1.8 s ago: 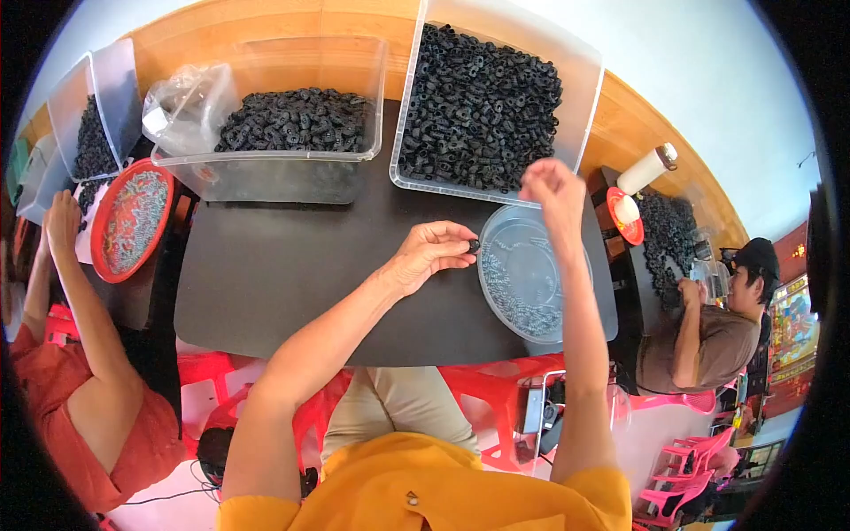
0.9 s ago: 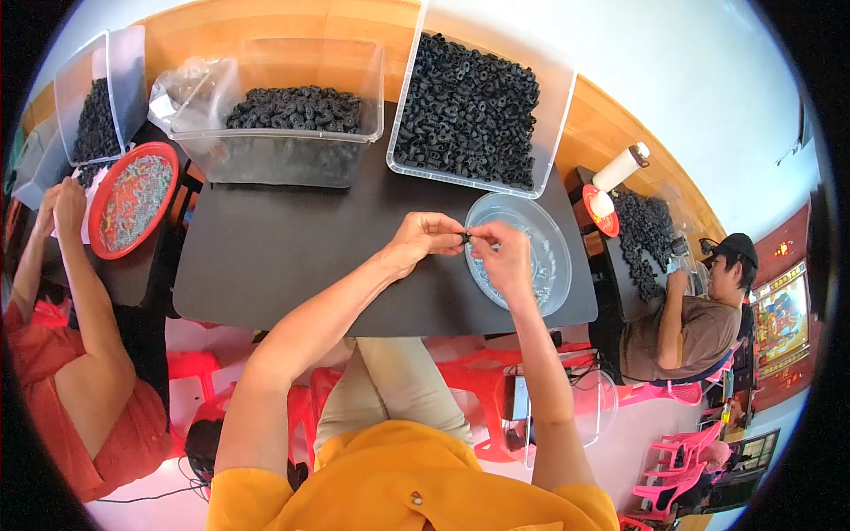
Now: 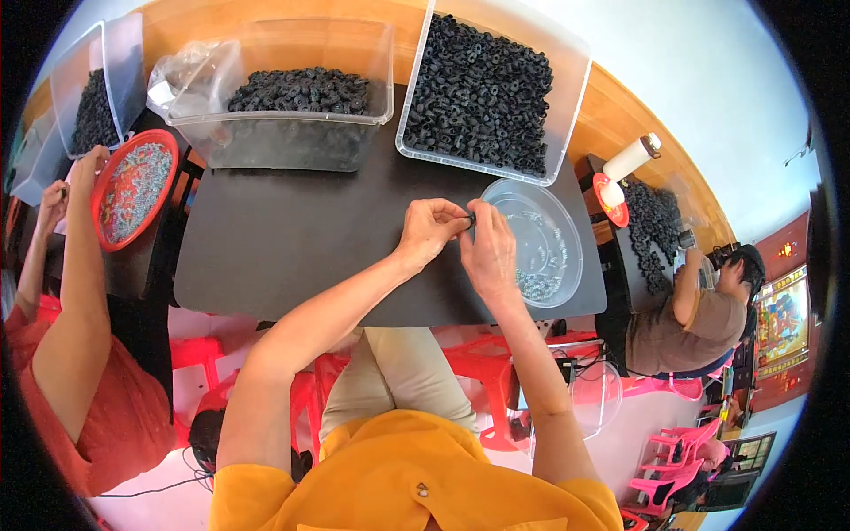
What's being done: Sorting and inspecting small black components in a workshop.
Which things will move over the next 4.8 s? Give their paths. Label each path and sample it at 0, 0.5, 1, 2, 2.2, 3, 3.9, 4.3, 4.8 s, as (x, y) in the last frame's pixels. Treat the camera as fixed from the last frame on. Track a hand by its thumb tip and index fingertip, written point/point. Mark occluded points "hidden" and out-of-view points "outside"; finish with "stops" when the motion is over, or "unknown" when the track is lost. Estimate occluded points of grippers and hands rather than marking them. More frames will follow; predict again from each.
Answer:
small black plastic ring piece: (471, 219) (413, 145) (319, 43) hidden hidden hidden hidden hidden hidden
small black plastic mating piece: (473, 219) (414, 145) (320, 44) hidden hidden hidden hidden hidden hidden
small black plastic ring piece: hidden hidden hidden hidden (507, 156) (463, 220) (463, 212) (470, 212) (469, 216)
left hand: (467, 219)/(465, 217) (463, 215)/(463, 212) (311, 51)/(309, 40) (497, 126)/(504, 123) (501, 159)/(504, 150) (458, 211)/(461, 211) (458, 208)/(461, 206) (460, 211)/(468, 206) (463, 215)/(468, 207)
right hand: (468, 229)/(475, 206) (464, 226)/(465, 209) (429, 290)/(437, 279) (423, 299)/(425, 289) (433, 312)/(437, 300) (522, 211)/(522, 206) (505, 217)/(506, 212) (516, 214)/(513, 210) (496, 216)/(495, 209)

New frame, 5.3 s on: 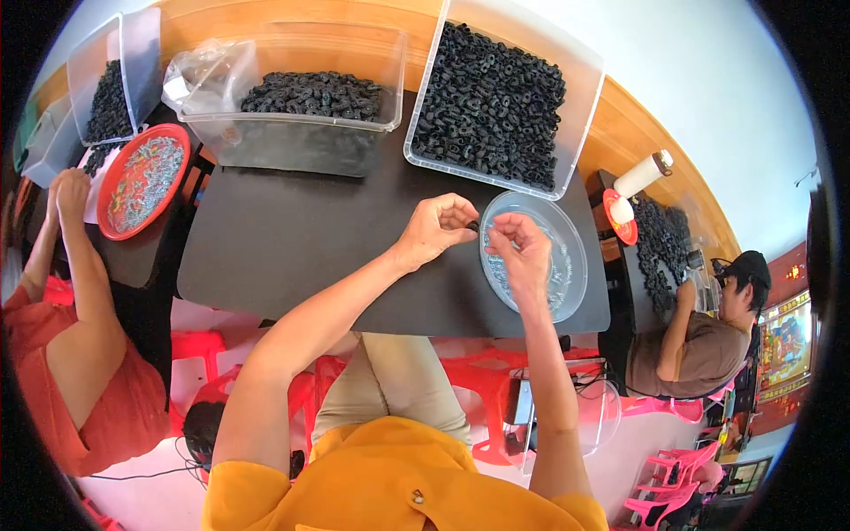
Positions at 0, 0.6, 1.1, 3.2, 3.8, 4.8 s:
left hand: (475, 233)/(476, 219) (472, 243)/(475, 232) (469, 239)/(469, 228) (477, 247)/(478, 240) (468, 234)/(464, 233) (335, 52)/(328, 38)
right hand: (492, 232)/(494, 221) (484, 237)/(489, 232) (533, 189)/(533, 187) (491, 241)/(491, 240) (470, 243)/(472, 221) (418, 298)/(427, 281)

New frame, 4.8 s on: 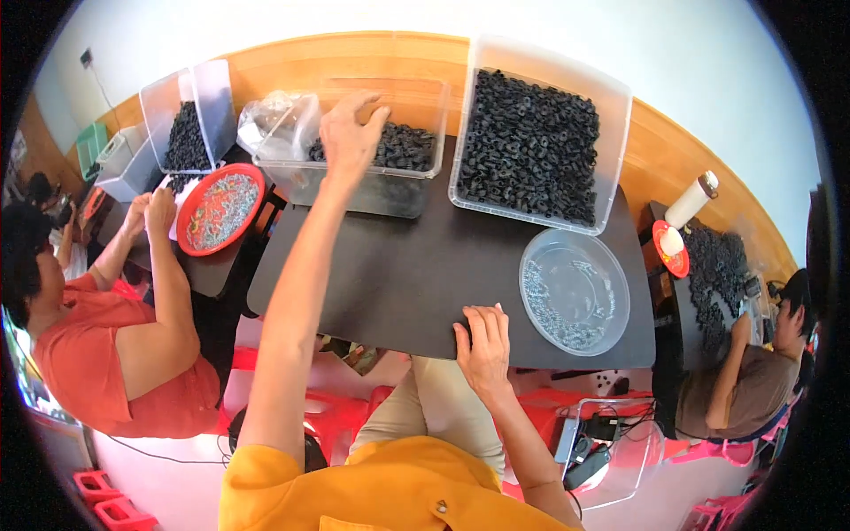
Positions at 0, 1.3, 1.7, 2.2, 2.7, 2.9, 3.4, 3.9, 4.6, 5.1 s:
small black plastic ring piece: hidden (524, 188) (513, 271) (514, 270) (517, 268) (519, 269) (514, 265) (528, 265) (522, 268) (522, 278)
left hand: (380, 110)/(374, 98) (519, 187)/(528, 180) (509, 266)/(508, 263) (509, 267)/(514, 263) (512, 267)/(517, 261) (513, 268)/(517, 262) (508, 264)/(511, 259) (522, 267)/(527, 262) (518, 268)/(522, 262) (517, 278)/(521, 272)
right hand: (461, 326)/(468, 311) (459, 330)/(462, 322) (560, 270)/(565, 265) (566, 266)/(564, 261) (528, 267)/(529, 261) (529, 265)/(529, 259) (550, 244)/(548, 234) (580, 183)/(573, 176) (536, 261)/(533, 254) (532, 279)/(531, 271)

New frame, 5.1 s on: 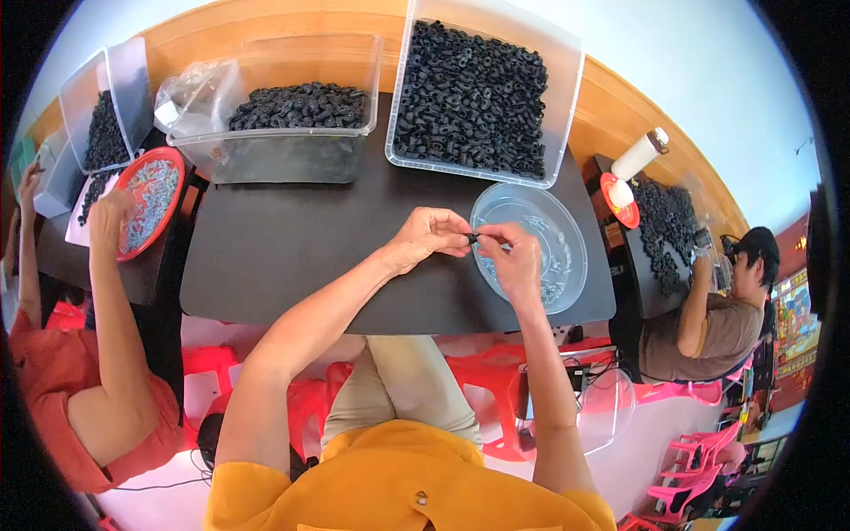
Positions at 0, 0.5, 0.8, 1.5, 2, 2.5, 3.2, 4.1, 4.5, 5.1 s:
small black plastic ring piece: (471, 238) (461, 232) (460, 230) (458, 227) (456, 224) hidden hidden hidden hidden hidden
small black plastic mating piece: (475, 238) (464, 232) (463, 230) (460, 227) (457, 224) hidden hidden hidden hidden hidden
left hand: (467, 239)/(470, 232) (458, 232)/(462, 230) (456, 226)/(456, 225) (451, 232)/(453, 232) (453, 222)/(455, 219) (463, 224)/(461, 239) (461, 220)/(456, 238) (378, 90)/(372, 79) (472, 138)/(478, 132) (480, 204)/(484, 195)
right hand: (483, 238)/(481, 229) (473, 229)/(474, 229) (457, 243)/(460, 226) (454, 238)/(451, 221) (450, 232)/(463, 200) (463, 233)/(477, 225) (464, 233)/(472, 207) (422, 291)/(428, 287) (420, 295)/(425, 290) (428, 301)/(434, 298)

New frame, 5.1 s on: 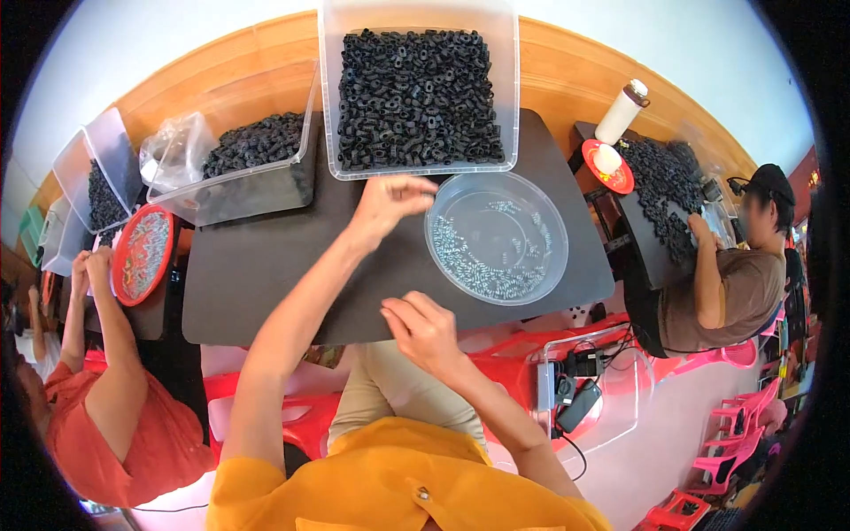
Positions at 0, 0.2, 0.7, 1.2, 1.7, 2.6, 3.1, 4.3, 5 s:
small black plastic ring piece: (433, 194) (416, 232) (422, 233) (426, 234) (421, 232) (424, 235) (428, 235) (432, 237) (423, 226)
small black plastic mating piece: hidden hidden hidden hidden hidden hidden (463, 112) (439, 238) (426, 226)
left hand: (431, 202)/(435, 192) (413, 237)/(416, 227) (420, 235)/(422, 228) (422, 241)/(424, 230) (420, 238)/(421, 230) (424, 240)/(424, 234) (428, 240)/(429, 234) (430, 242)/(435, 233) (424, 233)/(427, 226)
right hand: (390, 308)/(395, 305) (497, 252)/(500, 248) (505, 239)/(503, 235) (435, 233)/(436, 224) (435, 228)/(434, 224) (457, 129)/(452, 117) (462, 115)/(464, 107) (449, 238)/(444, 230) (434, 222)/(431, 222)

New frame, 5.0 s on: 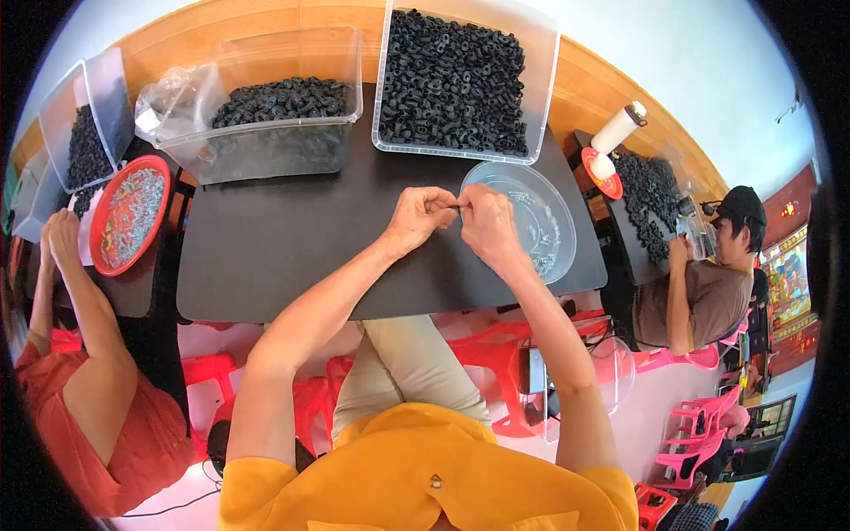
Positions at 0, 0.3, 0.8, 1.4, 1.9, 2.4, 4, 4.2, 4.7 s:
small black plastic ring piece: (457, 207) (449, 200) (440, 187) (430, 170) hidden hidden hidden hidden hidden
small black plastic mating piece: (460, 207) (450, 201) (442, 187) (431, 170) hidden hidden hidden hidden hidden
left hand: (455, 214)/(457, 207) (449, 205)/(450, 201) (444, 205)/(446, 202) (427, 175)/(425, 170) (282, 55)/(273, 37) (473, 130)/(473, 122) (456, 212)/(459, 208) stops
right hand: (470, 204)/(468, 204) (456, 213)/(453, 198) (449, 212)/(443, 196) (585, 217)/(630, 205) (424, 286)/(427, 274) (422, 290)/(420, 277) (536, 221)/(532, 210) (536, 227)/(534, 215) (534, 232)/(536, 224)

